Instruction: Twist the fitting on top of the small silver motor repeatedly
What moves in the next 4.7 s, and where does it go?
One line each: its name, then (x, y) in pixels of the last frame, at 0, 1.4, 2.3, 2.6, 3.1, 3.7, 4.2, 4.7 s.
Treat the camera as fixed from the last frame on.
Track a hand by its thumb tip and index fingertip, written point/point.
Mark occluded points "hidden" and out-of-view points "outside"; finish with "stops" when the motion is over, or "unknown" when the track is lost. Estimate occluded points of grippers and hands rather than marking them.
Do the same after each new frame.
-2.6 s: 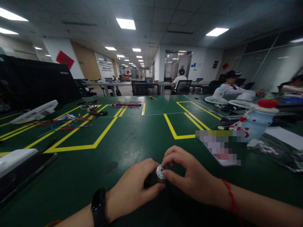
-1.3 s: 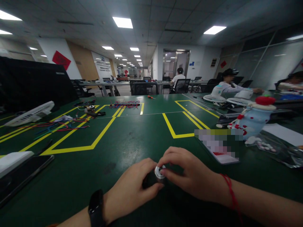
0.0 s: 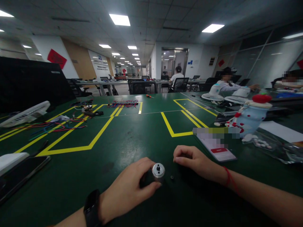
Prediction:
small metal ring fitting: (172, 178) hidden (169, 177) (169, 173) (168, 165) (160, 170) (158, 169) (164, 156)
right hand: (174, 164)/(174, 166) (161, 171)/(158, 167) (171, 178)/(169, 175) (178, 176)/(172, 172) (171, 171)/(168, 168) (167, 171)/(159, 166) (179, 143)/(175, 145) (165, 161)/(166, 160)

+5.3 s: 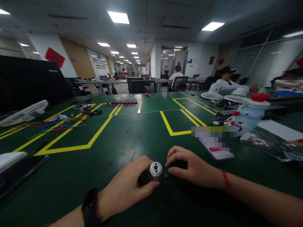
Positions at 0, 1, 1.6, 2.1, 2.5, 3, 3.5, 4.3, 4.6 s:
small metal ring fitting: (166, 176) (166, 176) (166, 176) (166, 176) (163, 162) (169, 175) (162, 163) (156, 168) (156, 168)
right hand: (170, 173)/(167, 169) (159, 170)/(155, 167) (167, 157)/(165, 156) (165, 160)/(163, 161) (165, 166)/(164, 164) (173, 171)/(169, 169) (165, 166)/(162, 163) (173, 146)/(171, 150) (167, 165)/(165, 165)

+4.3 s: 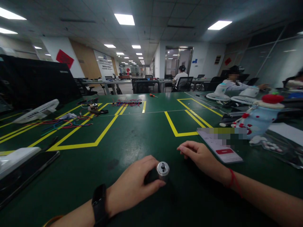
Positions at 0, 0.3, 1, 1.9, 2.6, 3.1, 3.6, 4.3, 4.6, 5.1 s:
small metal ring fitting: (163, 168) (163, 168) (163, 166) (173, 177) (162, 167) (161, 168) (172, 168) (171, 175) (162, 167) (162, 168)
right hand: (179, 147)/(177, 151) (173, 165)/(171, 165) (165, 166)/(163, 163) (177, 178)/(174, 175) (168, 167)/(162, 163) (174, 165)/(169, 162) (173, 170)/(171, 168) (175, 176)/(171, 173) (165, 169)/(161, 167) (178, 159)/(178, 159)

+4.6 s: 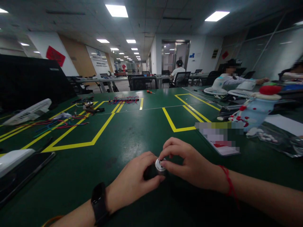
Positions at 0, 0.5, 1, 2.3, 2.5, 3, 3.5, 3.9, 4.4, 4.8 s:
small metal ring fitting: (161, 162) (161, 164) (161, 164) (172, 171) (167, 157) (161, 164) (161, 164) (171, 152) (175, 171) (173, 172)
right hand: (164, 164)/(160, 162) (177, 154)/(177, 154) (172, 162)/(168, 156) (177, 171)/(173, 169) (169, 161)/(167, 159) (176, 146)/(172, 143) (173, 163)/(170, 161) (171, 156)/(171, 156) (179, 148)/(178, 152) (177, 172)/(175, 169)

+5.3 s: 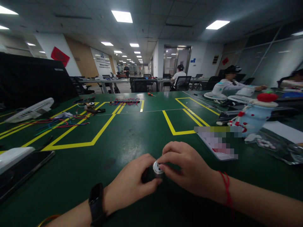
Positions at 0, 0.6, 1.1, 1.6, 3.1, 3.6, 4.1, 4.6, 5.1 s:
small metal ring fitting: (159, 165) (158, 166) (159, 160) (169, 173) (159, 166) (161, 159) (170, 174) (170, 176) (158, 167)
right hand: (163, 168)/(158, 165) (176, 147)/(174, 150) (163, 161)/(162, 159) (173, 175)/(170, 172) (174, 158)/(173, 159) (163, 160)/(162, 159) (174, 176)/(170, 173) (174, 178)/(171, 174) (161, 168)/(156, 165)

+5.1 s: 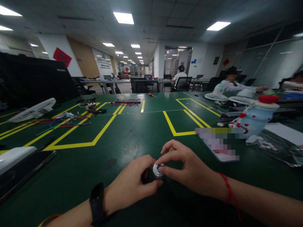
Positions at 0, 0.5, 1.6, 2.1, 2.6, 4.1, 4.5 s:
small metal ring fitting: (159, 168) (159, 168) (171, 172) (172, 180) (172, 173) (160, 167) (161, 167)
right hand: (162, 169)/(157, 166) (178, 141)/(175, 144) (175, 176)/(170, 173) (178, 156)/(173, 158) (175, 176)/(172, 173) (163, 169)/(160, 166) (166, 166)/(164, 162)

